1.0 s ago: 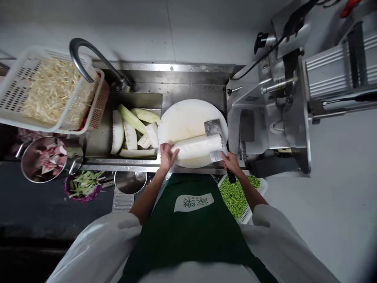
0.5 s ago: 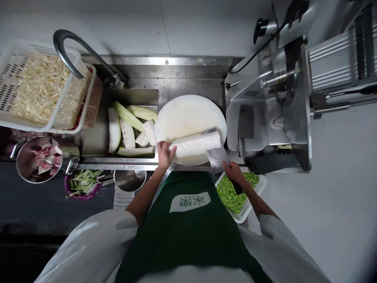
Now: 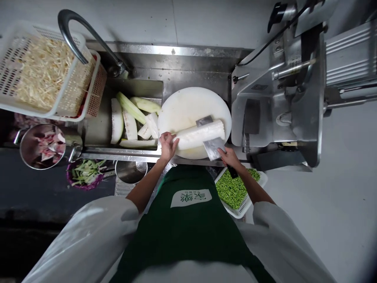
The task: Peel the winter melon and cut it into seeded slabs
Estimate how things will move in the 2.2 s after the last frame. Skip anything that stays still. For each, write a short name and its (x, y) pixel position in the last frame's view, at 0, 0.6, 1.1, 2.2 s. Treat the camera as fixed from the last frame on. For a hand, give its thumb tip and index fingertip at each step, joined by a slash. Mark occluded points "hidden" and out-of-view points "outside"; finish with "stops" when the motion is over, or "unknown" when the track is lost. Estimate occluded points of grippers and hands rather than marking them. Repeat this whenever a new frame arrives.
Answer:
steel cleaver: (213, 145) (208, 151) (188, 148) (155, 132)
left hand: (177, 140)/(176, 137) (169, 141)/(171, 141) (169, 140)/(170, 144) (188, 149)/(196, 132)
right hand: (216, 150)/(222, 155) (207, 154)/(213, 159) (194, 155)/(199, 162) (159, 151)/(159, 155)

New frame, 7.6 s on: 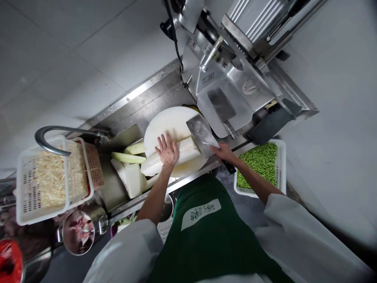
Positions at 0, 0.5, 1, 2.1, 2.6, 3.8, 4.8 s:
steel cleaver: (214, 152) (205, 146) hidden (191, 141) (202, 145) (183, 161) (167, 166)
long peeled winter melon slab: (170, 156) (169, 155) (169, 156) (172, 155) (182, 152) (177, 154) (175, 152)
left hand: (174, 142)/(167, 134) (175, 143)/(168, 133) (176, 142)/(168, 133) (142, 161)/(142, 159) (156, 158)/(153, 152) (159, 171)/(161, 170) (155, 170)/(157, 169)

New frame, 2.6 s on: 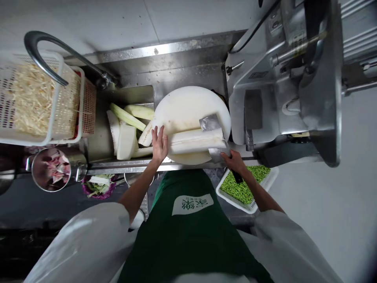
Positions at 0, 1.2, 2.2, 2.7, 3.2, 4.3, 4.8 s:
steel cleaver: (216, 143) (190, 149) (170, 147) (165, 140) (156, 126) hidden hidden
long peeled winter melon slab: (194, 141) (189, 141) (188, 139) (186, 132) (186, 127) (188, 130) (188, 130)
strip of seedy melon pith: hidden hidden hidden hidden hidden (85, 151) (73, 231)
left hand: (166, 136)/(163, 127) (163, 149)/(164, 149) (159, 146)/(160, 146) (157, 142)/(158, 142) (157, 141)/(158, 142) (90, 177)/(86, 171) (66, 220)/(63, 227)
right hand: (218, 154)/(227, 159) (196, 159)/(203, 164) (168, 157)/(172, 162) (162, 152)/(166, 156) (156, 148)/(156, 151) unknown

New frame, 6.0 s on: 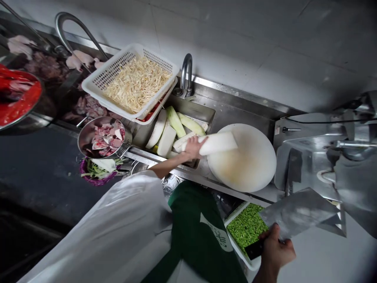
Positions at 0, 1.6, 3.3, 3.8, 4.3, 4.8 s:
steel cleaver: (297, 215) (272, 191) (267, 178) (264, 171) (262, 180) (251, 176)
long peeled winter melon slab: (209, 144) (174, 133) stops
narrow peeled winter melon slab: hidden (187, 142) (235, 157) (235, 158) (241, 169) (242, 168)
left hand: (201, 158)/(207, 136) (187, 150)/(183, 138) (222, 147)/(216, 139) (221, 149)/(215, 141) (226, 159)/(220, 150) (224, 162)/(221, 154)
right hand: (272, 220)/(273, 235) (263, 204)/(262, 218) (261, 189)/(261, 195) (265, 186)/(263, 190) (259, 190)/(259, 196) (254, 190)/(252, 195)

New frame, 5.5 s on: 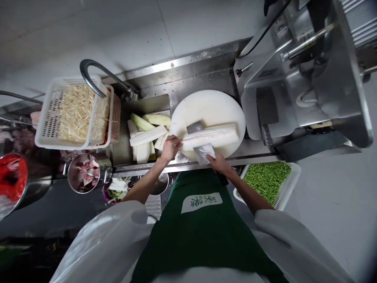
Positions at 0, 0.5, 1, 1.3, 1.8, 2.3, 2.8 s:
steel cleaver: (201, 146) (177, 138) (165, 144) (165, 152) (165, 152) (152, 145) (253, 139)
strip of seedy melon pith: hidden hidden hidden hidden (126, 167) (83, 231) hidden
left hand: (181, 144)/(183, 144) (182, 145)/(184, 147) (189, 142)/(193, 132) (188, 137)/(190, 129) (121, 193)/(118, 190) (80, 230)/(82, 235) (180, 151)/(178, 136)
right hand: (207, 157)/(210, 161) (181, 156)/(183, 159) (172, 158)/(176, 159) (171, 161)/(175, 163) (169, 162)/(176, 165) (157, 159)/(171, 158) (233, 165)/(245, 178)

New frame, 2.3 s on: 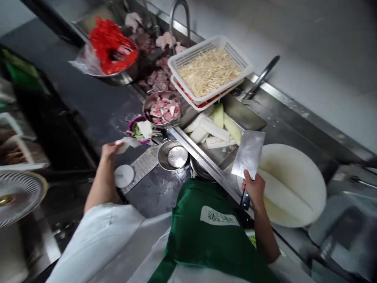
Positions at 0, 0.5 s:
steel cleaver: (248, 156) outside
left hand: (127, 141)/(123, 144) (254, 179)/(264, 168)
right hand: (243, 169)/(249, 179) (336, 267)/outside

